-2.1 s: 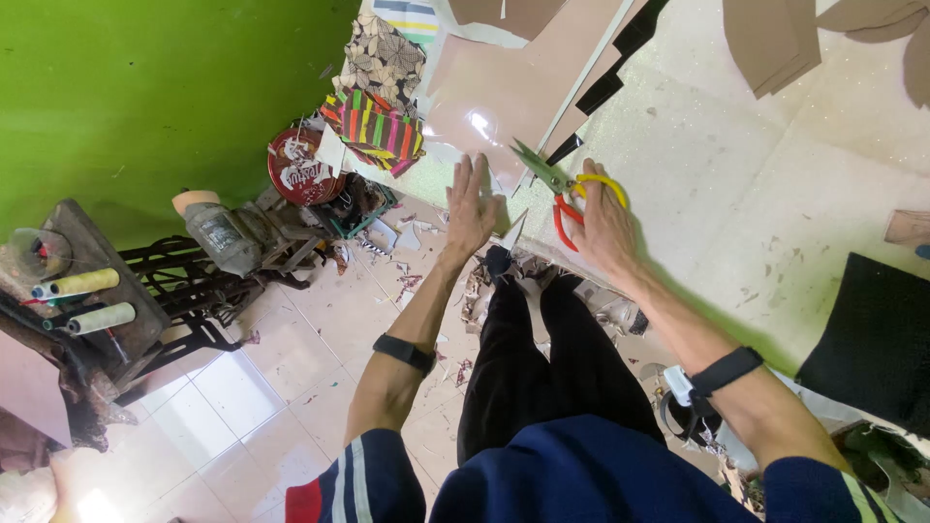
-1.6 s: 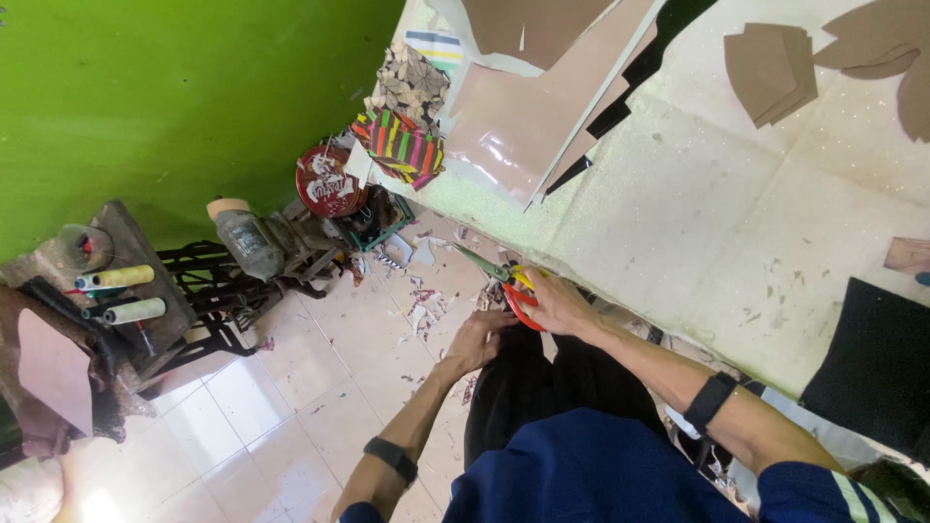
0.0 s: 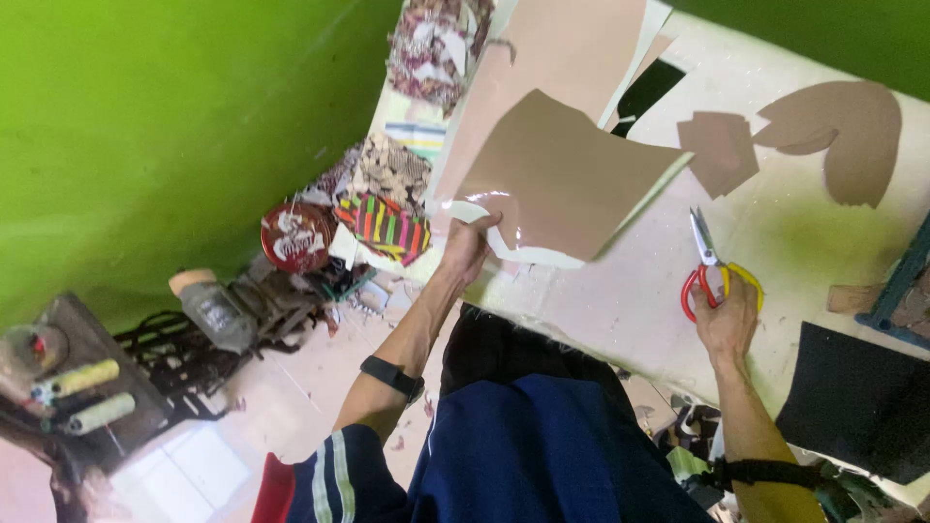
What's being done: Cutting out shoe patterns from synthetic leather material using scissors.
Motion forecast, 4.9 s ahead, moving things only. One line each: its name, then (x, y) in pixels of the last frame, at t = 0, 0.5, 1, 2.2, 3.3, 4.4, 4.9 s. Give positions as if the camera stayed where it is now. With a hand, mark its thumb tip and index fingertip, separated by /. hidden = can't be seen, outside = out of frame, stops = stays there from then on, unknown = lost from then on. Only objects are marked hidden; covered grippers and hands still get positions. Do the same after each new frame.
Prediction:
scissors with red and yellow handles: (712, 267) (696, 249) stops
glossy brown synthetic leather sheet: (564, 182) (535, 186) (532, 173) (532, 163) (536, 171) (549, 160) (548, 162)
left hand: (492, 215)/(496, 209) (490, 263)/(475, 256) (494, 271)/(467, 259) (493, 270)/(468, 259) (490, 270)/(463, 259) (486, 270)/(460, 258) (468, 264)/(459, 258)
right hand: (694, 292)/(726, 272) (640, 256)/(668, 226) (493, 295)/(487, 231) (493, 281)/(493, 224) (544, 196)/(535, 167) (544, 191)/(562, 144) (536, 303)/(504, 282)

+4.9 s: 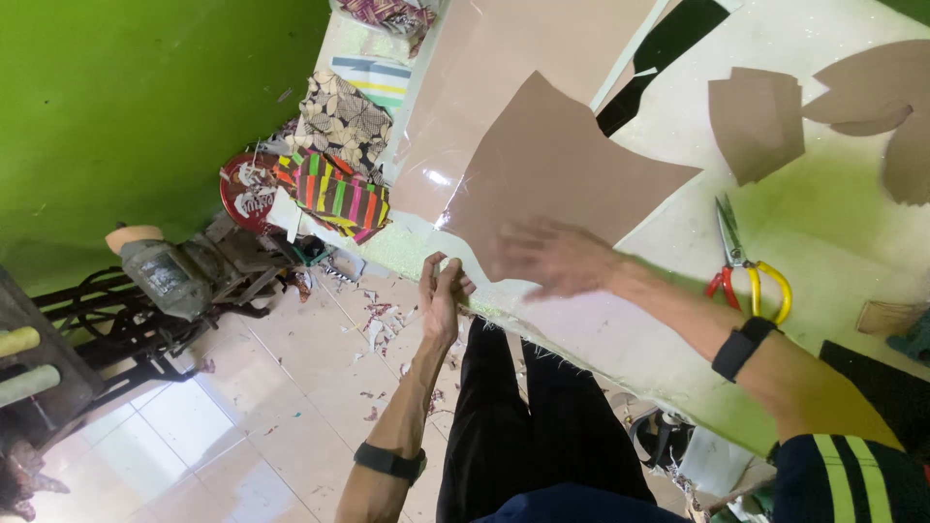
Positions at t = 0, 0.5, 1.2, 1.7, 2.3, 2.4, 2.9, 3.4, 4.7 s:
scissors with red and yellow handles: (738, 264) (738, 264) (761, 273) (741, 275) (685, 286) (711, 269) (891, 189) (889, 196) outside
glossy brown synthetic leather sheet: (555, 177) (562, 179) (579, 198) (538, 196) (550, 239) (550, 248) (503, 202) (555, 187) (636, 291)
left hand: (455, 265)/(446, 255) (422, 253)/(447, 249) (497, 214)/(469, 156) (486, 294)/(473, 249) (518, 328)/(517, 263) (520, 344)/(522, 270) (483, 314)/(406, 213) (512, 365)/(370, 236) (428, 353)/(348, 221)
right hand: (533, 319)/(497, 289) (498, 229)/(511, 168) (727, 305)/(770, 278) (721, 317)/(751, 292) (670, 291)/(654, 295) (687, 280)/(664, 266) (786, 210)/(788, 163) outside/(816, 152) (913, 366)/outside

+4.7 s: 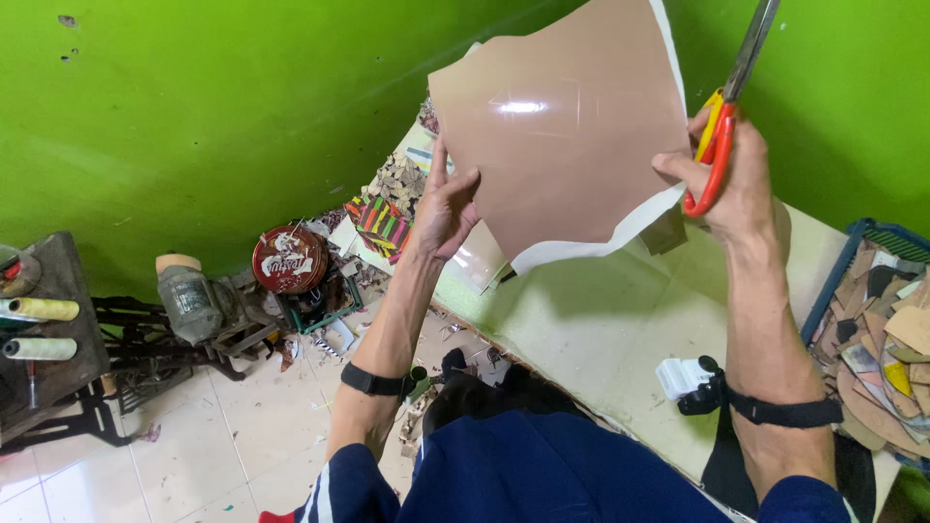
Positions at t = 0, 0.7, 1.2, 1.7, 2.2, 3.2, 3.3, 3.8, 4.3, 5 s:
scissors with red and yellow handles: (727, 105) (722, 129) (726, 127) (723, 125) (724, 127) (552, 381) (546, 403) (535, 373) (539, 372) (537, 362)
glossy brown synthetic leather sheet: (567, 131) (574, 166) (572, 170) (568, 157) (568, 162) (510, 250) (514, 258) (516, 261) stops
left hand: (474, 174)/(450, 120) (481, 206)/(452, 146) (483, 219)/(450, 152) (481, 218)/(448, 151) (479, 216)/(466, 159) (504, 309)/(497, 283) (504, 314)/(499, 291) (514, 317)/(506, 290) (517, 313)/(509, 292) (522, 319)/(513, 293)
right hand: (660, 158)/(693, 128) (660, 159)/(703, 138) (658, 158)/(699, 137) (657, 159)/(693, 143) (664, 170)/(693, 150) (538, 398)/(556, 393) (532, 415)/(550, 419) (521, 377)/(532, 388) (524, 381)/(543, 396) (524, 366)/(537, 386)

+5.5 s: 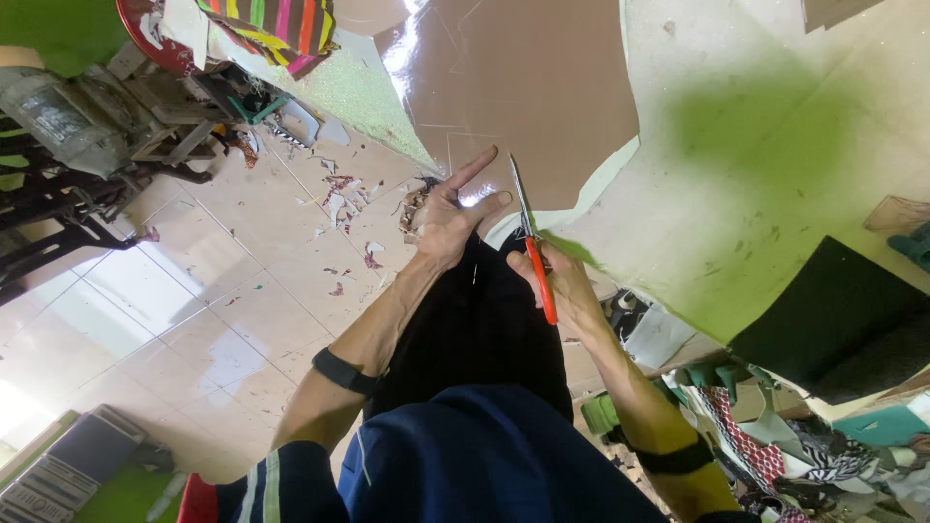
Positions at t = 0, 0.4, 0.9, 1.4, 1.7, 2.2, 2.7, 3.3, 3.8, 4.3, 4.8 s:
scissors with red and yellow handles: (530, 243) (529, 242) (523, 228) (532, 217) (556, 212) (532, 214) (535, 217) (518, 192) (505, 169) (571, 127) (607, 128)
glossy brown synthetic leather sheet: (520, 96) (516, 99) (519, 102) (527, 116) (531, 116) (528, 124) (526, 130) (524, 126) (536, 123) (544, 105) (544, 105)
glossy brown leather strip with flared end: hidden hidden hidden hidden hidden hidden hidden hidden hidden (419, 134) (392, 17)
left hand: (506, 202)/(495, 152) (504, 203)/(490, 152) (493, 199)/(480, 149) (484, 187)/(467, 139) (482, 192)/(465, 139) (477, 182)/(463, 130) (469, 176)/(449, 121) (467, 181)/(444, 114) (462, 188)/(443, 118) (419, 149)/(400, 57) (458, 146)/(433, 89)
right hand: (511, 256)/(529, 268) (508, 257)/(517, 259) (501, 237)/(509, 248) (527, 220)/(532, 245) (546, 230)/(567, 242) (526, 220)/(525, 239) (524, 222)/(533, 235) (500, 195)/(514, 219) (487, 178)/(504, 201) (527, 164)/(568, 169) (572, 170)/(616, 140)

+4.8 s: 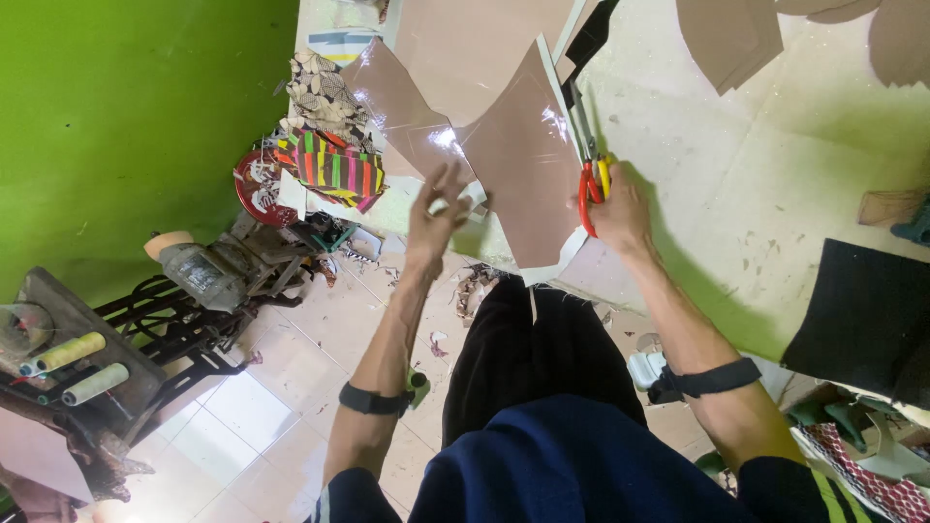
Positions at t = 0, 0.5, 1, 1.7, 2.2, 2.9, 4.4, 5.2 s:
scissors with red and yellow handles: (589, 163) (665, 151) (595, 234) (562, 241) (567, 243) (561, 245) (544, 243) (538, 240)
glossy brown synthetic leather sheet: (523, 160) (568, 198) (471, 99) (450, 123) (456, 129) (445, 137) (446, 128) (442, 178)
left hand: (468, 200)/(443, 161) (543, 243)/(522, 170) (482, 160)/(412, 60) (457, 189)/(412, 77) (469, 196)/(424, 84) (465, 190)/(419, 98) (446, 179)/(429, 143) (455, 219)/(420, 143)
right hand: (567, 201)/(599, 171) (613, 209)/(646, 187) (576, 273)/(581, 238) (548, 285)/(567, 262) (553, 287)/(576, 274) (548, 283)/(571, 274) (531, 285)/(537, 263) (524, 284)/(541, 259)

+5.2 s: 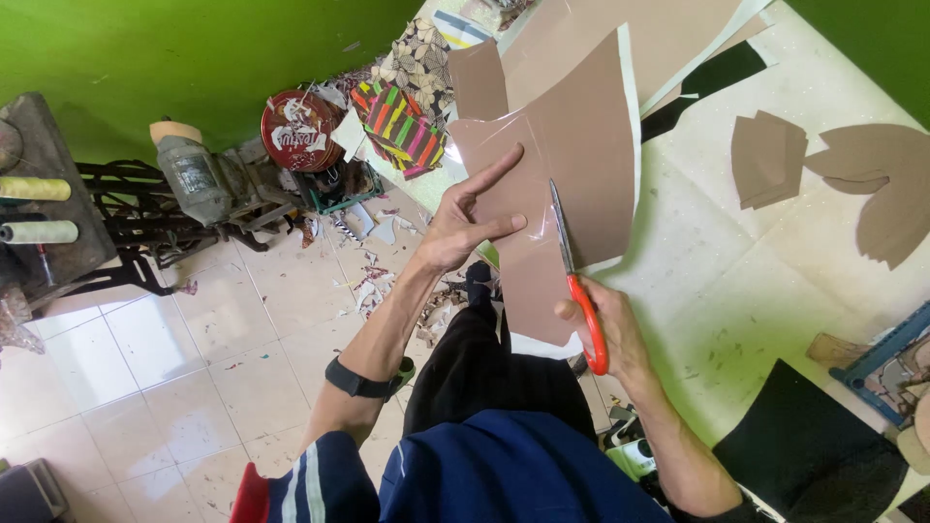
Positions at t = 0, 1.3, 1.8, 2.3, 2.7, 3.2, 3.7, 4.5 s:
scissors with red and yellow handles: (573, 276) (597, 251) (637, 235) (774, 241) (754, 251) (600, 275) (541, 292) (539, 281)
glossy brown synthetic leather sheet: (559, 182) (619, 179) (597, 245) stops
long glossy brown leather strip: hidden hidden (565, 245) (624, 215) (635, 185) (549, 191) (532, 217) (531, 220)
left hand: (521, 228)/(518, 154) (568, 233)/(574, 171) (578, 254)/(582, 153) (518, 264)/(545, 168) (519, 221)/(483, 170) (532, 213)/(528, 185) (519, 239)/(508, 211) (519, 242)/(510, 215)
right hand: (553, 307)/(562, 295) (577, 269)/(586, 280) (596, 254)/(606, 261) (680, 229)/(728, 226) (664, 220)/(708, 226) (579, 285)/(588, 287) (529, 294)/(534, 315) (522, 288)/(537, 302)

